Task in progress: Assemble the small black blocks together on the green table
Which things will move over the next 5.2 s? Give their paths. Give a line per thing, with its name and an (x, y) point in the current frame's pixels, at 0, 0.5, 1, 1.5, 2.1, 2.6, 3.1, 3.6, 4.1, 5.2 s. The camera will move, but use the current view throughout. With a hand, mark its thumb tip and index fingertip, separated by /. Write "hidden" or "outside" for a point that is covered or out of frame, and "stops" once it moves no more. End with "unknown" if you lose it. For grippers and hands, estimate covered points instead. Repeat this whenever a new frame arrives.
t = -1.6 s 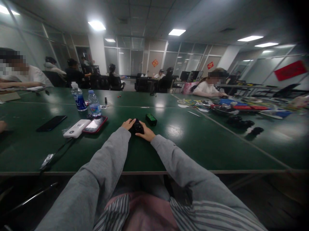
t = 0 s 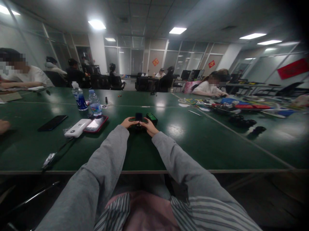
black block: (139, 122) (137, 121) (137, 123) (137, 123) (134, 121) (134, 120) (134, 120) (134, 119) (135, 116) (133, 119)
black block with green face: (152, 119) (152, 119) (152, 119) (150, 118) (149, 120) (148, 119) (145, 119) (142, 118) (142, 114) (146, 118)
left hand: (138, 122)/(135, 118) (138, 120)/(134, 119) (138, 121)/(135, 120) (142, 129)/(140, 118) (138, 127)/(137, 117) (138, 127)/(132, 115) (139, 127)/(132, 115) (139, 124)/(135, 115) (139, 122)/(134, 112) (134, 125)/(131, 115)

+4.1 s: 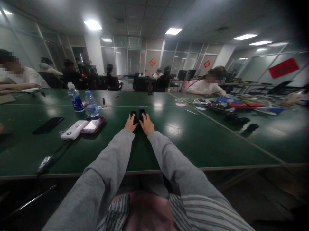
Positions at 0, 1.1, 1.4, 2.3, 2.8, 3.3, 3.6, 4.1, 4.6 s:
left hand: (139, 123)/(134, 113) (133, 126)/(131, 116) (134, 125)/(132, 117) (135, 125)/(135, 120) (135, 125)/(136, 119) (134, 121)/(134, 116) (127, 117)/(126, 114) stops
right hand: (141, 120)/(143, 114) (144, 122)/(144, 118) (143, 124)/(143, 118) (143, 122)/(143, 118) (142, 125)/(141, 119) (146, 119)/(146, 113) (148, 119)/(147, 115) (145, 123)/(145, 117) (144, 126)/(145, 117)

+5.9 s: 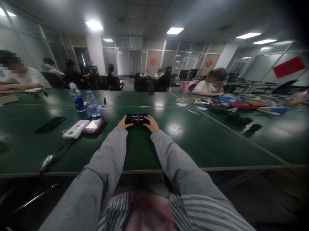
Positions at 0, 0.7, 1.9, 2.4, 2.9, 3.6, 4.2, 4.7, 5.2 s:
flat black cover: hidden hidden (150, 118) hidden hidden (245, 146) stops
small green board piece: hidden hidden (141, 119) (141, 119) (141, 119) (141, 120) (145, 119) (147, 118) (150, 119)
right hand: (144, 124)/(145, 117) (146, 124)/(146, 117) (149, 122)/(154, 116) unknown

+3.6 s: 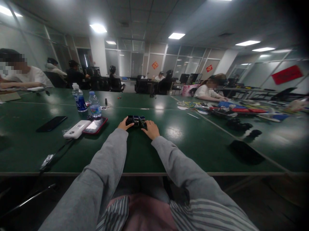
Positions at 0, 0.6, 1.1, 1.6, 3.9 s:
small green board piece: (143, 122) (147, 122) (149, 120) (151, 122) hidden
right hand: (143, 128)/(145, 123) (151, 123)/(152, 124) (156, 121)/(156, 125) (159, 120)/(160, 121) (209, 142)/(214, 135)

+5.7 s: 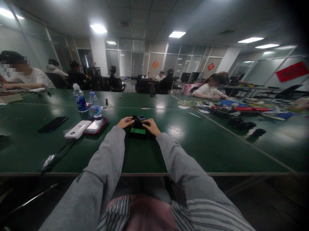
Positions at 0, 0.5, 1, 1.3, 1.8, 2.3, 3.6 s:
black block with green face: (138, 132) (138, 132) (132, 125) (132, 125) (130, 121) hidden (130, 121)
left hand: (134, 122)/(133, 118) (132, 136)/(139, 128) (128, 125)/(130, 117) (135, 129)/(132, 117) (133, 126)/(133, 118) (139, 128)/(140, 122) (135, 127)/(133, 117)

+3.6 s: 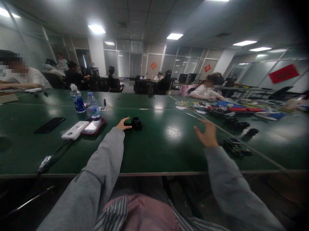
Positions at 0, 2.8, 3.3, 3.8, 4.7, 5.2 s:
black block: (137, 124) (230, 143) (231, 143) (194, 135) (138, 124) (138, 124)
left hand: (133, 127)/(131, 118) (132, 127)/(129, 119) (132, 127)/(129, 119) (132, 127)/(129, 119) (133, 123)/(130, 117) (141, 126)/(139, 120)

